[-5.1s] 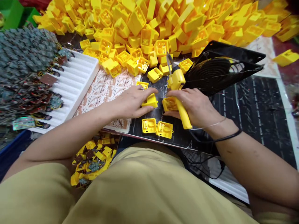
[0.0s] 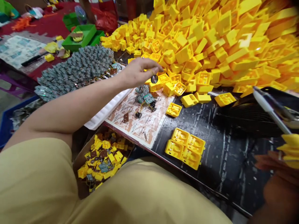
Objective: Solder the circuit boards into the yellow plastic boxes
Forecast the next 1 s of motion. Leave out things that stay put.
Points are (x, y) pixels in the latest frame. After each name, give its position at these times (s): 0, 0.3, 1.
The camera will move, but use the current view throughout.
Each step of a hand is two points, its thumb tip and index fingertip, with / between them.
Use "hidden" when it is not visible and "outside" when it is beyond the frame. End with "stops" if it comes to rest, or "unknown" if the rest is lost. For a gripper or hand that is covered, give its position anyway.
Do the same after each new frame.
small circuit board with wired speaker: (154, 78) (175, 119) (190, 142)
left hand: (155, 73)/(162, 73) (174, 114)/(184, 116) (187, 111)/(205, 126)

